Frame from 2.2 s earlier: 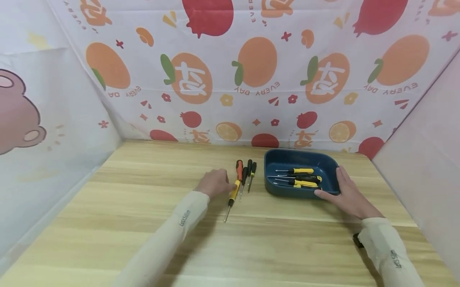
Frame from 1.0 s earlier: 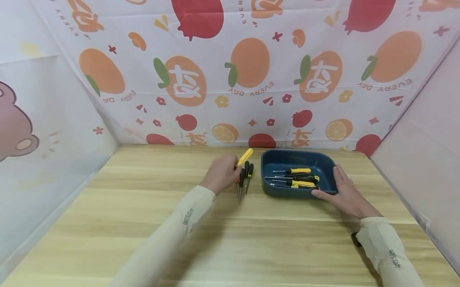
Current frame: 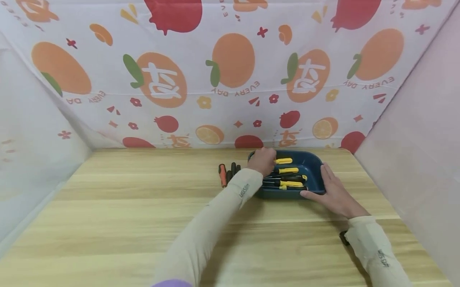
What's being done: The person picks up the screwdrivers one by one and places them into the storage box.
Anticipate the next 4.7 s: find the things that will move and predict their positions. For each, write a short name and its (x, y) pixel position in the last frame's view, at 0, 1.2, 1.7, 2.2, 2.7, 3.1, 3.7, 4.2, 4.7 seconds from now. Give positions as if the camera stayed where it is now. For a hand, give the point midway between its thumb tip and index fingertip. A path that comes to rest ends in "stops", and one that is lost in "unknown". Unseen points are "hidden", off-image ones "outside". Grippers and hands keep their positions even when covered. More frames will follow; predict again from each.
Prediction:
yellow-handled screwdriver: (281, 161) (284, 173) (292, 181) stops
orange-and-black-handled screwdriver: (223, 177) (223, 177) (223, 177) (223, 177) (220, 177) (220, 177) (232, 164) (280, 163) (298, 182)
left hand: (263, 163) (265, 170) (245, 156) (206, 180) (210, 186) (206, 186) (217, 174) (264, 170) (282, 183)

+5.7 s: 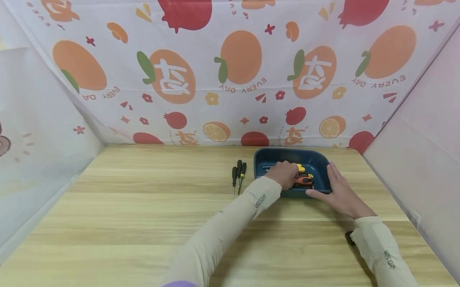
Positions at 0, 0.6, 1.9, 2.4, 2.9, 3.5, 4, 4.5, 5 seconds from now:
small black-handled screwdriver: (234, 177) (234, 177) (234, 174) (234, 164) (268, 149) (297, 169) (297, 174) (295, 175) (291, 176)
left hand: (285, 181) (279, 176) (220, 181) (219, 172) (252, 155) (280, 171) (282, 174) (280, 173) (245, 150)

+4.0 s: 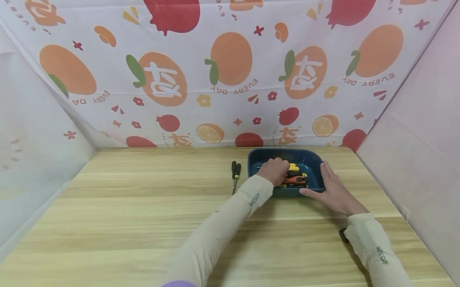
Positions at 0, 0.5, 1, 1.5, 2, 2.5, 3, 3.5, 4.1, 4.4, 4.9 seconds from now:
black-handled screwdriver with yellow tip: (234, 169) (234, 169) (234, 169) (234, 169) (233, 170) (231, 162) (256, 147) (281, 161) (286, 173) stops
left hand: (276, 174) (274, 174) (238, 151) (217, 171) (217, 177) (215, 171) (240, 154) (263, 165) (269, 173) stops

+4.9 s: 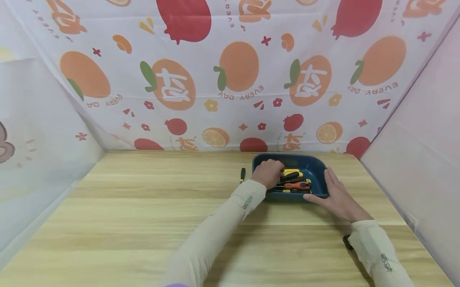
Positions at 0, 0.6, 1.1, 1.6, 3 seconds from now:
black-handled screwdriver with yellow collar: (243, 176) (239, 176) (236, 176) (237, 170) (288, 170)
left hand: (272, 174) (232, 162) (228, 182) (225, 174) (270, 172)

